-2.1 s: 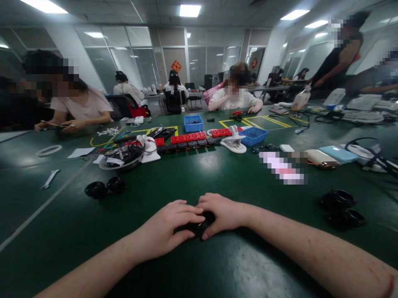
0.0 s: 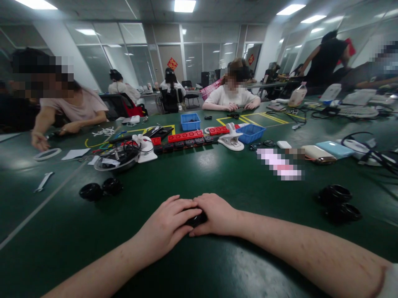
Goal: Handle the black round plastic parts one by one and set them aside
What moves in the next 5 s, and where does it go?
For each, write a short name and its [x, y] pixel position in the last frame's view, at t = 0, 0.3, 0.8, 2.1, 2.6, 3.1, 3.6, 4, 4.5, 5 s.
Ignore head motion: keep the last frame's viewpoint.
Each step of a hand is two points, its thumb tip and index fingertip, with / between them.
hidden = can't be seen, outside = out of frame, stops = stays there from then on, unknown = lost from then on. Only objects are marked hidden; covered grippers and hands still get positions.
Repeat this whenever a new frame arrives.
left hand: [187, 224]/[202, 212] [186, 223]/[201, 210] [185, 227]/[202, 219] [190, 225]/[200, 210] [189, 228]/[202, 214] [190, 223]/[200, 207] [188, 220]/[198, 206] [188, 221]/[198, 208] [186, 220]/[198, 206] [187, 232]/[203, 219]

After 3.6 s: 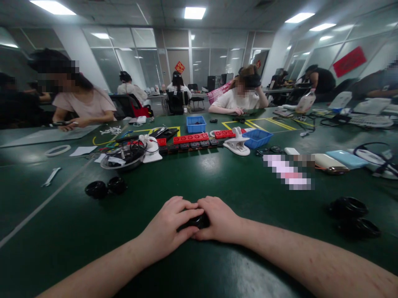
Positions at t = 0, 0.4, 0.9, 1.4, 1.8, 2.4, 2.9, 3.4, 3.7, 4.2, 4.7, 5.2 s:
black round plastic part: [198, 221] [200, 220] [199, 220] [202, 229] [199, 226] [199, 223] [204, 226] [199, 224] [202, 225] [199, 222] [203, 226] [202, 226]
left hand: [193, 225]/[204, 211] [193, 226]/[204, 212] [191, 225]/[204, 211] [192, 237]/[210, 225] [193, 234]/[207, 220] [193, 230]/[206, 215] [192, 234]/[210, 223] [194, 230]/[206, 216] [193, 232]/[210, 221] [194, 229]/[205, 215] [192, 233]/[210, 222] [192, 232]/[209, 220]
right hand: [193, 237]/[196, 216] [198, 239]/[192, 216] [192, 234]/[196, 214] [202, 247]/[200, 223] [193, 247]/[195, 219] [194, 240]/[193, 216] [203, 242]/[199, 224] [194, 242]/[193, 216] [201, 243]/[197, 223] [192, 240]/[194, 214] [201, 245]/[198, 222] [198, 247]/[193, 218]

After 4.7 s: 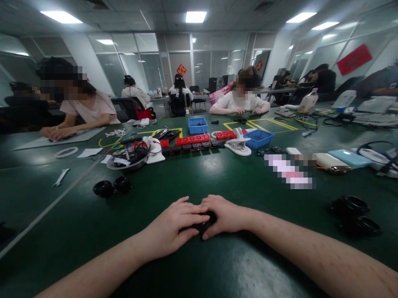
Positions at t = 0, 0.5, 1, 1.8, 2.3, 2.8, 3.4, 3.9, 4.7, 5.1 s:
left hand: [194, 230]/[210, 219] [194, 229]/[209, 218] [194, 223]/[207, 211] [194, 223]/[207, 210] [194, 228]/[211, 218] [196, 227]/[207, 213] [196, 227]/[209, 215] [195, 226]/[208, 213] [194, 221]/[207, 209] [193, 225]/[207, 213]
right hand: [202, 241]/[200, 220] [200, 244]/[195, 216] [197, 234]/[196, 212] [195, 235]/[195, 211] [205, 237]/[198, 219] [196, 238]/[195, 214] [200, 238]/[198, 218] [199, 240]/[195, 217] [195, 232]/[195, 210] [205, 229]/[196, 218]

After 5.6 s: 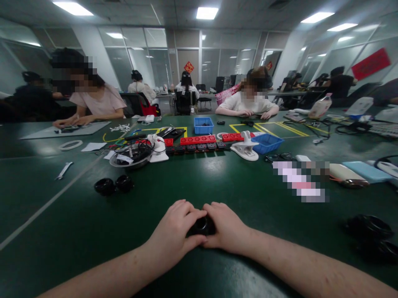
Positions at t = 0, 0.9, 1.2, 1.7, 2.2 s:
black round plastic part: [203, 225] [200, 228] [199, 234] [198, 230] [203, 237]
left hand: [199, 236]/[206, 215] [203, 242]/[198, 223] [197, 247]/[208, 224] [203, 243]/[194, 226] [192, 241]/[212, 232]
right hand: [198, 244]/[203, 222] [198, 248]/[204, 227] [201, 257]/[198, 229] [196, 250]/[205, 229] [200, 258]/[199, 231]

